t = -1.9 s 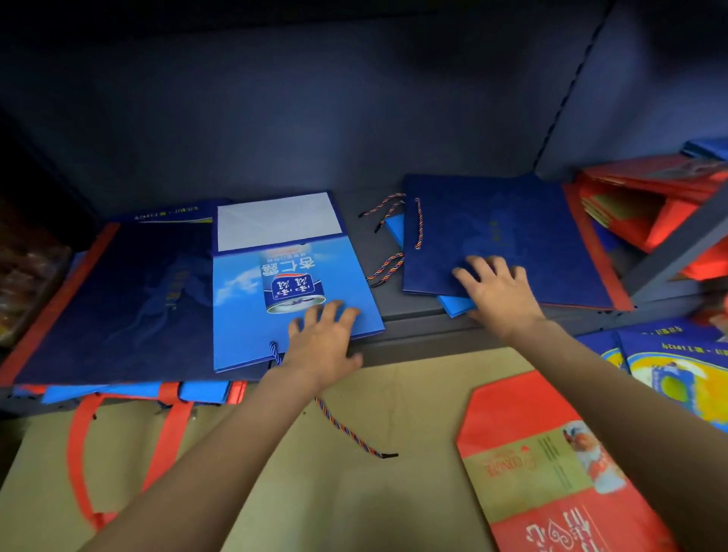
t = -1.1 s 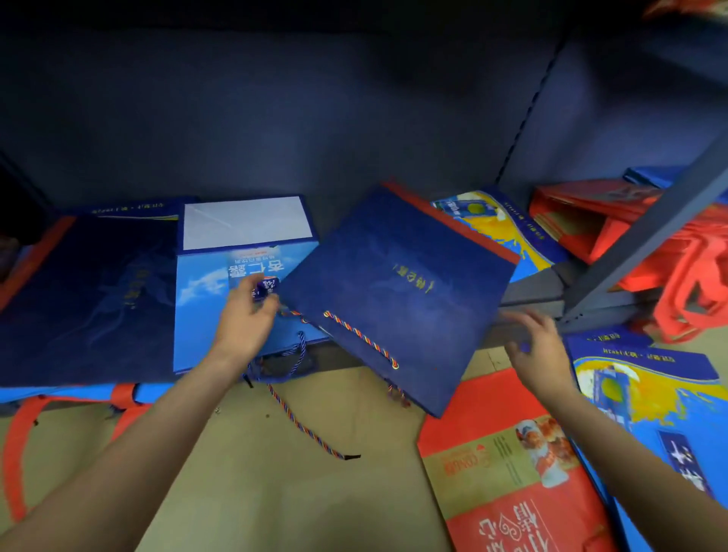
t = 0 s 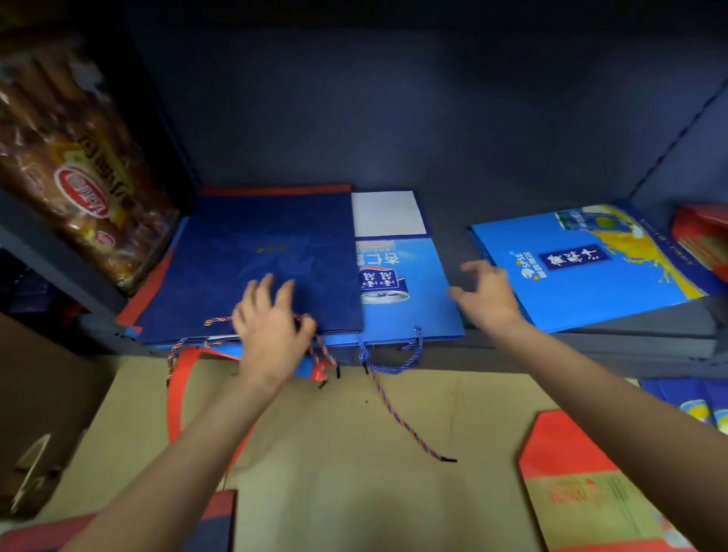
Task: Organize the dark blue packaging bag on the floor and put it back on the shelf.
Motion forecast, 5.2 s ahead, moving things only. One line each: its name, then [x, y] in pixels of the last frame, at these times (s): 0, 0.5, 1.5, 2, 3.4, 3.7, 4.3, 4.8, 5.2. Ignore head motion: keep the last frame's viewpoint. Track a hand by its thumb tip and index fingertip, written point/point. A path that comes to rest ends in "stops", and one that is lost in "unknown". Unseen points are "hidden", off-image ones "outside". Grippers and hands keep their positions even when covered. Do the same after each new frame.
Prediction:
dark blue paper bag with red edge: [262, 262] [279, 262] stops
blue and yellow pear juice bag: [580, 262] [596, 258] outside outside [626, 301] [626, 315] [628, 267] [631, 272] [625, 271]
bunch of blue and yellow pear juice bags: [694, 401] [694, 401] [694, 401] outside [629, 408] [652, 423] [637, 347] [656, 347] [614, 338]
left hand: [305, 309]/[288, 277] [407, 340]/[420, 295] outside outside/[684, 459] [646, 384]/[544, 309] [600, 428]/[550, 333] [598, 362]/[569, 282] [640, 410]/[665, 373] [705, 481]/[709, 425]
right hand: [450, 288]/[462, 269] [529, 310]/[562, 310] outside outside [688, 422]/[718, 348] [695, 449]/[721, 358] outside outside outside

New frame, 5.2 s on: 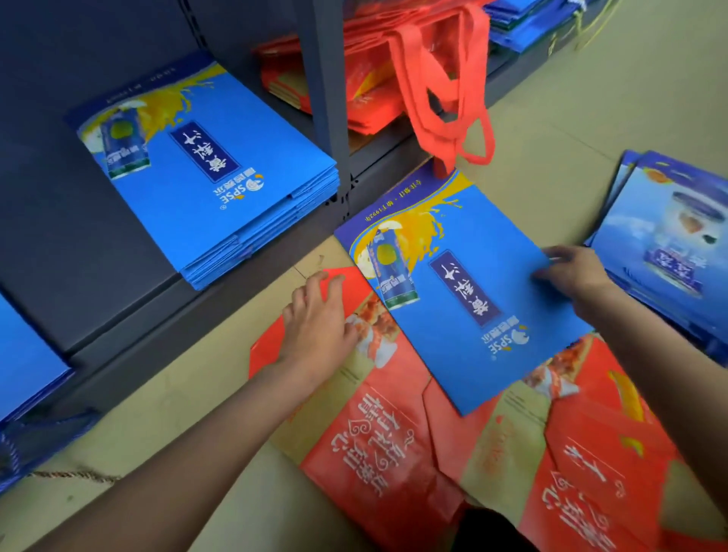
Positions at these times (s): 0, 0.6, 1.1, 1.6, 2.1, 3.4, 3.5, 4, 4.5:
light blue almond drink bag with white base: [23, 364] [23, 364] [23, 364] [23, 364] [23, 364] outside outside [93, 245] [35, 183]
blue and yellow pear juice bag: [461, 285] [486, 301] [97, 214] [137, 233] [67, 186] outside stops
left hand: [354, 315]/[339, 265] [398, 342]/[377, 302] [193, 282]/[152, 249] [232, 343]/[181, 281] [169, 277]/[148, 250] outside outside outside outside
right hand: [530, 277]/[531, 261] [620, 340]/[620, 322] [361, 179]/[345, 127] [363, 265]/[348, 204] [310, 184]/[313, 164] outside outside [116, 276]/[122, 239] outside

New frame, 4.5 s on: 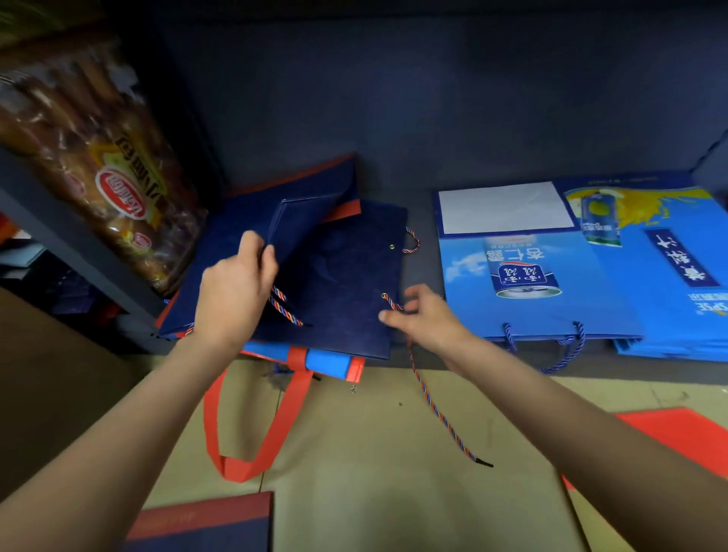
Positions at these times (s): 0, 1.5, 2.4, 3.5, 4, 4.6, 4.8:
dark blue paper bag with red edge: [267, 228] [414, 287] [454, 273] [465, 279] [465, 271] [436, 261] [433, 260]
dark blue paper bag with red edge: [336, 285] [577, 276] stops
few blue and yellow pear juice bags: hidden [271, 270] [259, 234] [696, 275] [671, 258] stops
left hand: [272, 249]/[256, 258] [366, 352]/[343, 321] [247, 260]/[230, 275] [527, 385]/[505, 326] [401, 355]/[382, 326] [314, 370]/[303, 384] [248, 308]/[252, 313]
right hand: [373, 316]/[394, 299] [492, 329]/[523, 299] [487, 331]/[493, 316] outside [527, 348]/[540, 341] [384, 363]/[345, 325] [408, 349]/[381, 316]

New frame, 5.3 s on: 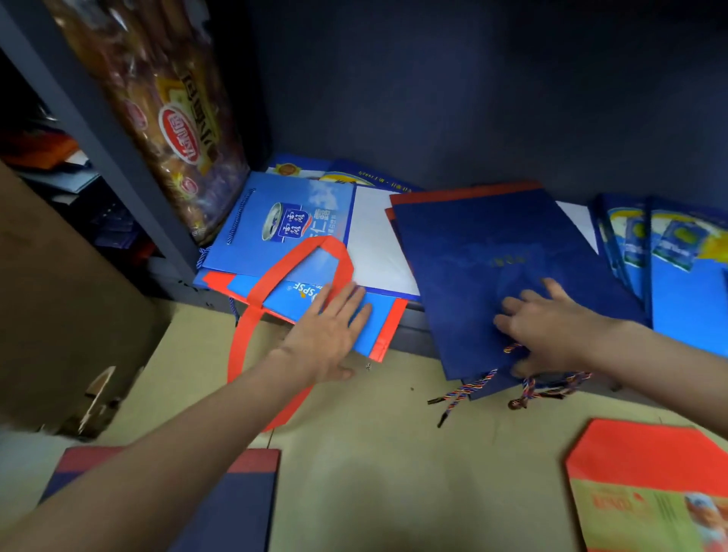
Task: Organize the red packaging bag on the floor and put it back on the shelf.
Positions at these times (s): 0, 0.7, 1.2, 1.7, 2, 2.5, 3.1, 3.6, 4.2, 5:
dark blue paper bag with red edge: [500, 273] [712, 346] stops
red tote bag with gold band: [284, 321] [328, 265] [422, 273] [529, 406] [641, 442] outside outside outside outside hidden
light blue almond drink bag with white base: [307, 230] [326, 198] [329, 181] [332, 221] [332, 221] [332, 221] hidden hidden hidden hidden
blue and yellow pear juice bag: [307, 302] [336, 239] [338, 229] [304, 291] [304, 291] hidden hidden hidden hidden hidden
left hand: [359, 359]/[371, 295] [338, 253]/[324, 242] [336, 268]/[322, 229] [461, 381]/[471, 333] [539, 384]/[529, 354] [612, 494]/[623, 454] outside outside [648, 461]/[631, 422] [655, 498]/[599, 446]
right hand: [507, 364]/[493, 324] [367, 258]/[359, 242] [552, 188]/[545, 143] [673, 397]/[657, 387] outside outside outside outside outside outside

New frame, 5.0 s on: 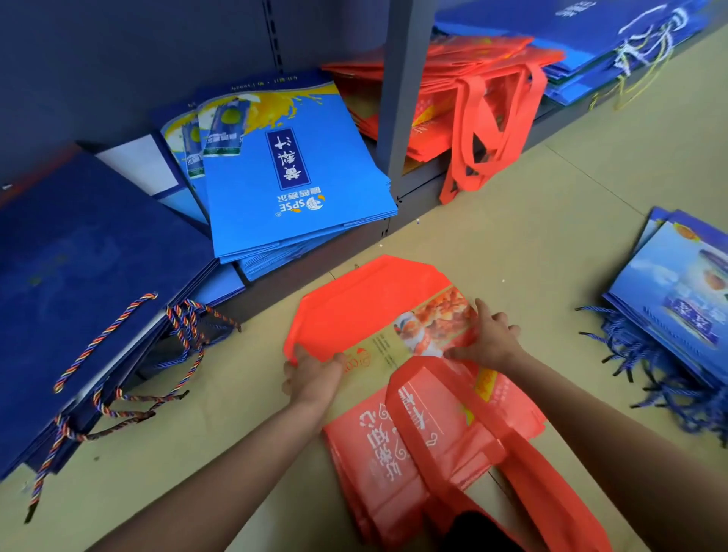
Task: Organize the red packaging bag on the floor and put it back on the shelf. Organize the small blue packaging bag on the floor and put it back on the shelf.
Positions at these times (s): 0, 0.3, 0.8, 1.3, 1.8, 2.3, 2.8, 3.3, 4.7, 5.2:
red tote bag with gold band: [404, 381] [404, 383] [451, 349] [589, 246] [518, 270] [522, 265] [539, 278] [552, 64] [438, 85] [429, 89]
left hand: [337, 354]/[297, 344] [325, 353]/[288, 344] [373, 317]/[329, 287] [450, 272]/[450, 217] [429, 244]/[425, 165] [434, 228]/[433, 152] [437, 247]/[430, 184] [537, 6]/outside [415, 198]/[443, 169] [237, 260]/[223, 203]
right hand: [444, 354]/[476, 299] [442, 343]/[466, 317] [537, 331]/[542, 281] [679, 269]/outside [618, 263]/outside [607, 281]/[672, 215] [598, 350]/[637, 302] [687, 48]/[689, 26] [533, 114]/[531, 106] [350, 255]/[353, 191]

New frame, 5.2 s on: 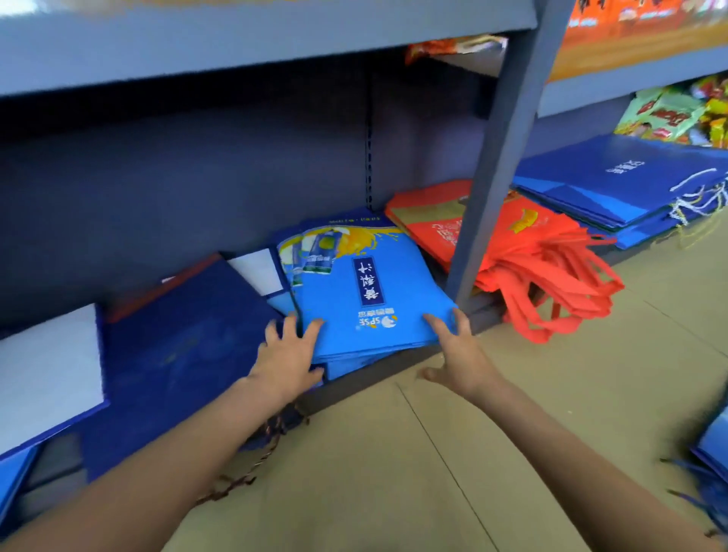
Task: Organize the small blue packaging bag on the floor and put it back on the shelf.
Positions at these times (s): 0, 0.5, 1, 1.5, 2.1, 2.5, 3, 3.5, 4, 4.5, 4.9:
dark blue paper bag with red edge: [182, 347] [182, 347] [182, 347] [166, 379] outside stops
few blue and yellow pear juice bags: [366, 285] [332, 271] [348, 283] [103, 330] stops
light blue almond drink bag with white base: [45, 376] [45, 376] [45, 376] [45, 376] outside [205, 397] [213, 395] [138, 445] [156, 430] [165, 416] [163, 422]
blue and yellow pear juice bag: [14, 478] [14, 478] [14, 478] [14, 478] [14, 478] outside outside outside [279, 274] [347, 290] [322, 303]
left hand: [323, 362]/[319, 313] [311, 382]/[298, 361] [318, 368]/[315, 337] [107, 477]/[108, 443] outside outside [3, 489]/[9, 511] [9, 485]/[17, 457] [187, 426]/[175, 383] [236, 423]/[244, 369] [76, 491]/[75, 457]
right hand: [418, 370]/[425, 312] [405, 316]/[391, 285] [395, 348]/[375, 317] [203, 371]/[206, 328] [28, 392]/[50, 348] [157, 306]/[203, 276] [204, 325]/[233, 283] [76, 390]/[94, 397] [347, 288]/[344, 263] [334, 360]/[300, 333] [217, 469]/[226, 390]

